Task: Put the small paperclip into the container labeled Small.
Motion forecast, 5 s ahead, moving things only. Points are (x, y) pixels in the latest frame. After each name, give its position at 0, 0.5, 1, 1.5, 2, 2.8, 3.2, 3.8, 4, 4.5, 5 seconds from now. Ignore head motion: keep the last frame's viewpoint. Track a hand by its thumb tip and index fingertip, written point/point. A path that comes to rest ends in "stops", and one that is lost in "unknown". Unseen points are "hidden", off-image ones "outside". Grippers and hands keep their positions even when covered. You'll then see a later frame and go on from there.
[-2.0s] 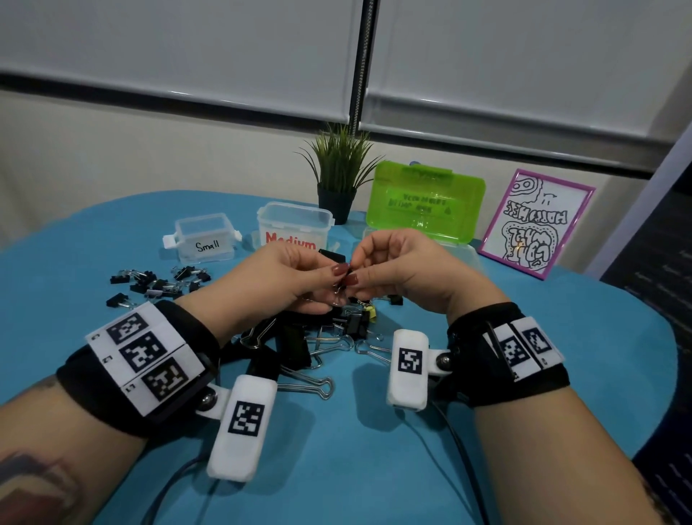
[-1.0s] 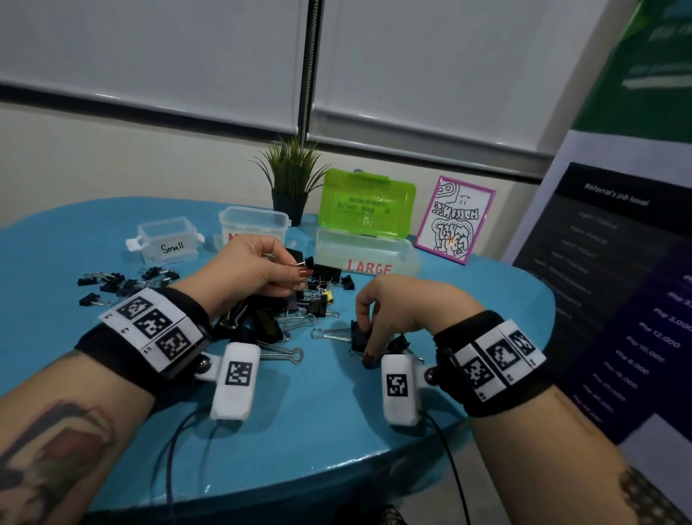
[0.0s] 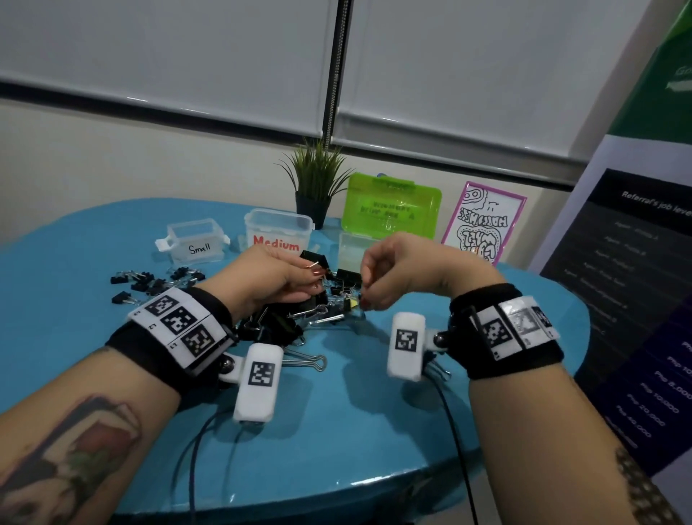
large black binder clip: (265, 345) (265, 345) (265, 345) (265, 345) (279, 355) (296, 370) stops
bunch of small black binder clips: hidden hidden hidden hidden hidden hidden hidden hidden (308, 315) (294, 261) (296, 266)
left hand: (313, 279)/(317, 271) (310, 268)/(321, 265) (201, 226)/(207, 218) (197, 218)/(173, 212) (315, 308)/(326, 285) (311, 332)/(313, 312) (315, 334)/(324, 305) (313, 328)/(310, 310) (312, 327)/(317, 306) (307, 259)/(305, 260) (300, 256)/(300, 266)
right hand: (371, 303)/(369, 288) (319, 275)/(318, 258) (346, 310)/(348, 300) (347, 314)/(341, 295) (345, 312)/(337, 293) (348, 308)/(338, 300) (341, 303)/(350, 289) (356, 302)/(355, 296) (355, 288)/(358, 288) (334, 259)/(326, 253) (343, 300)/(357, 289)

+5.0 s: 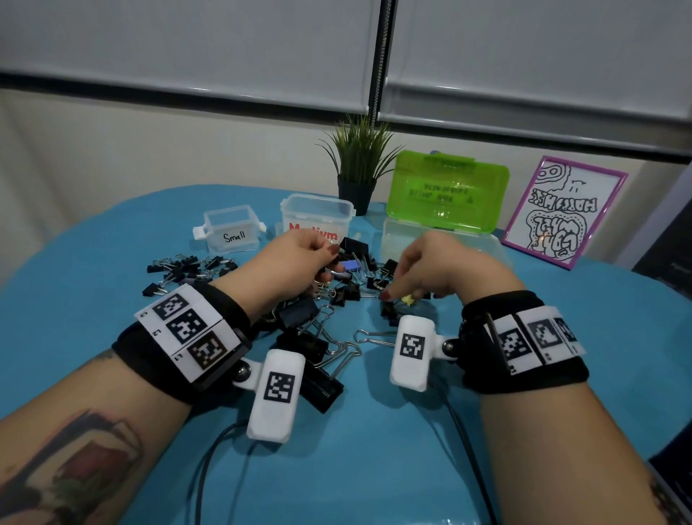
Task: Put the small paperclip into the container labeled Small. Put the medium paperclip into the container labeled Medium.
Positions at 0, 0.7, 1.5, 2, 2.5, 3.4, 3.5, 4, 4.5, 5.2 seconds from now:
bunch of small black binder clips: (330, 258) (330, 264) (331, 272) hidden hidden hidden hidden hidden hidden hidden
left hand: (334, 246)/(334, 258) (323, 241)/(330, 254) (348, 219)/(356, 262) (279, 223)/(275, 240) (217, 240)/(194, 249) (315, 310)/(325, 263) (305, 301)/(311, 254) (233, 315)/(246, 293) (279, 319)/(293, 290) (310, 296)/(297, 286)
right hand: (383, 298)/(400, 286) (359, 319)/(388, 299) (358, 264)/(360, 246) (407, 256)/(399, 254) (354, 271)/(356, 257) (365, 315)/(374, 303) (380, 295)/(380, 289) (320, 339)/(295, 293) (350, 287)/(334, 273) (349, 288)/(342, 282)

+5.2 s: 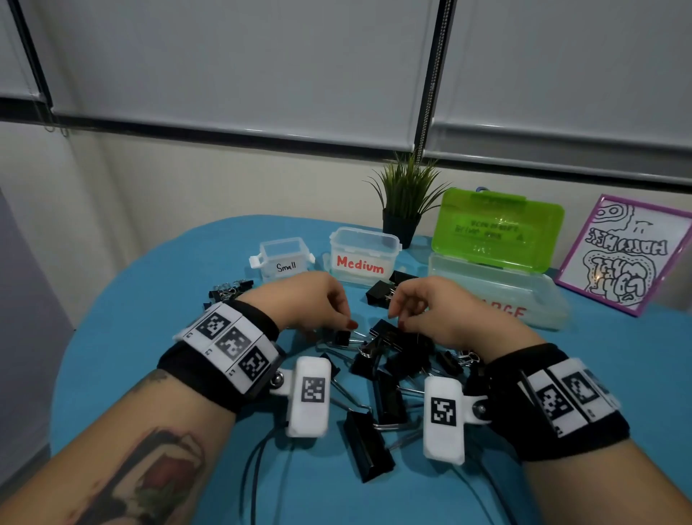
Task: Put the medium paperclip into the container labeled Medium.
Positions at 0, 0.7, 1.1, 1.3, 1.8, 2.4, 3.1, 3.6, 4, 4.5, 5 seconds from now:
large black binder clip: (389, 398) (389, 398) (389, 398) (389, 398) (389, 398) (389, 398) (389, 398) (389, 398) (406, 377) (351, 353) (351, 353)
large black binder clip: hidden (374, 331) (387, 266) (388, 271) (409, 305) (468, 285) (443, 305) (506, 321) (562, 335) (641, 356) (641, 356)
large black binder clip: (365, 359) (365, 359) (365, 359) (365, 359) (365, 359) (355, 357) (421, 289) hidden hidden hidden hidden
left hand: (358, 330)/(345, 319) (328, 350)/(326, 335) (362, 283)/(376, 262) (353, 286)/(383, 257) (384, 293)/(394, 269) (372, 370)/(371, 343) (400, 291)/(408, 269) (410, 407)/(444, 371) (411, 383)/(433, 351) (398, 423)/(445, 364) (390, 393)/(414, 381)
right hand: (397, 324)/(391, 317) (384, 344)/(376, 329) (388, 282)/(396, 276) (386, 293)/(402, 277) (385, 295)/(378, 287) (434, 252)/(448, 266) (400, 277)/(404, 278) (550, 308)/(570, 316) (568, 307)/(606, 310) (553, 443)/(560, 422) (454, 301)/(472, 303)

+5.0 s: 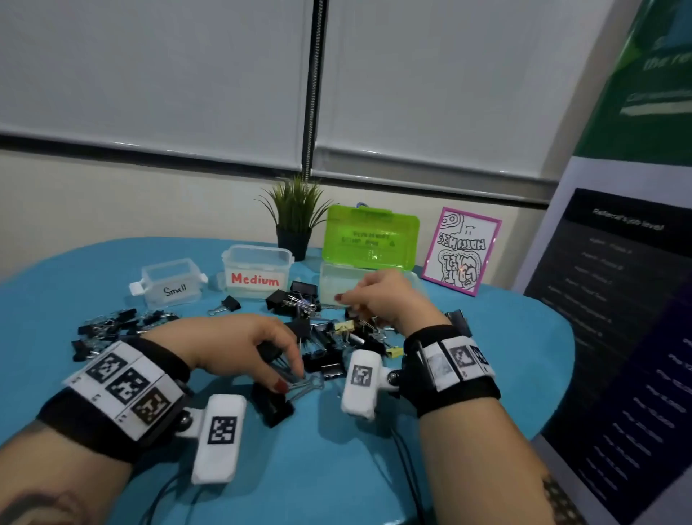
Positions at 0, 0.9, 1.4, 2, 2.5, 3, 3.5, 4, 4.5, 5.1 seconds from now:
large black binder clip: (272, 403) (272, 403) (272, 403) (272, 403) (272, 403) (262, 398) (266, 391) (273, 394) (287, 389) hidden
large black binder clip: (330, 366) (330, 366) (330, 366) (330, 366) (315, 372) (307, 357) (294, 359) (289, 358) (279, 365) hidden
large black binder clip: hidden (285, 343) (282, 291) (324, 315) (441, 283) hidden hidden hidden hidden hidden
bright yellow binder clip: (395, 352) (395, 352) (395, 352) (395, 352) (395, 352) (395, 352) (395, 352) (368, 354) (352, 365) (352, 365)
left hand: (286, 391)/(307, 376) (290, 358)/(292, 342) (290, 300)/(286, 299) (315, 321)/(302, 307) (301, 414)/(326, 374) (285, 403)/(307, 362) (254, 417)/(293, 354) (270, 413)/(305, 359) (283, 403)/(308, 368) (291, 373)/(288, 353)
right hand: (338, 302)/(353, 302) (323, 325)/(334, 311) (337, 259)/(331, 277) (295, 283)/(302, 298) (425, 285)/(431, 283) (424, 296)/(447, 279) (364, 329)/(389, 327) (356, 323)/(380, 328) (311, 320)/(319, 313) (295, 382)/(295, 343)

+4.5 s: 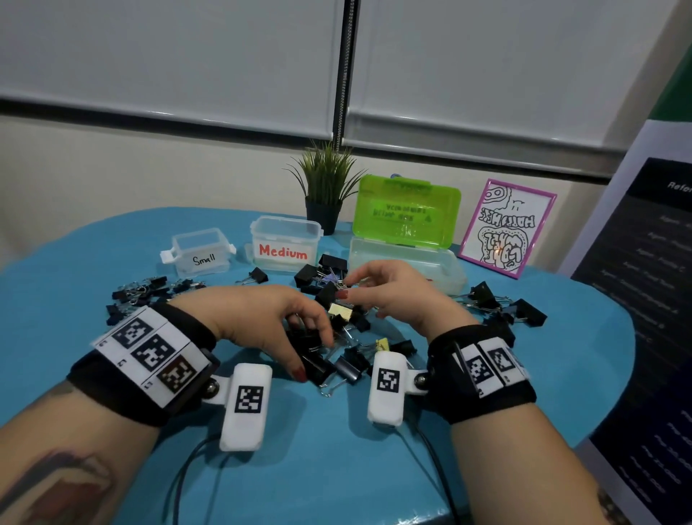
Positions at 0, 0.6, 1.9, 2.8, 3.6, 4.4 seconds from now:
large black binder clip: (314, 366) hidden (369, 281) (464, 261) hidden hidden
large black binder clip: (306, 340) hidden (253, 322) (249, 332) hidden hidden
left hand: (310, 379)/(336, 345) (318, 349)/(315, 329) (317, 270)/(299, 270) (275, 333)/(275, 309) (269, 261)/(278, 259) (275, 234)/(267, 250)
right hand: (340, 295)/(348, 288) (322, 359)/(323, 319) (350, 257)/(350, 247) (452, 271)/(453, 268) (336, 252)/(336, 249) (316, 277)/(306, 269)

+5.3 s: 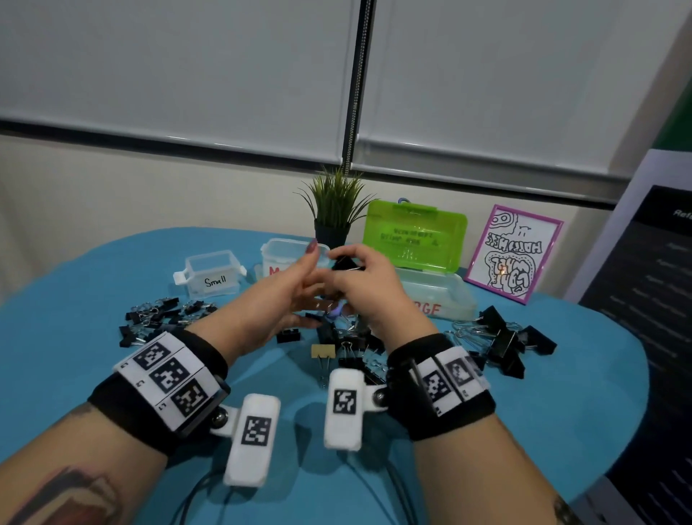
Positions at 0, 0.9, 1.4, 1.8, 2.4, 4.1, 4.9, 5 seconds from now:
left hand: (320, 245)/(351, 276) (325, 348)/(341, 326) (309, 355)/(309, 326) (304, 319)/(297, 299) (287, 262)/(298, 269) (337, 383)/(365, 348) (329, 338)/(320, 299) (322, 330)/(301, 293)
right hand: (324, 283)/(326, 258) (443, 270)/(454, 261) (339, 294)/(346, 290) (332, 308)/(339, 305) (341, 276)/(345, 270) (494, 303)/(498, 298) (418, 405)/(421, 365) (418, 412)/(421, 379)

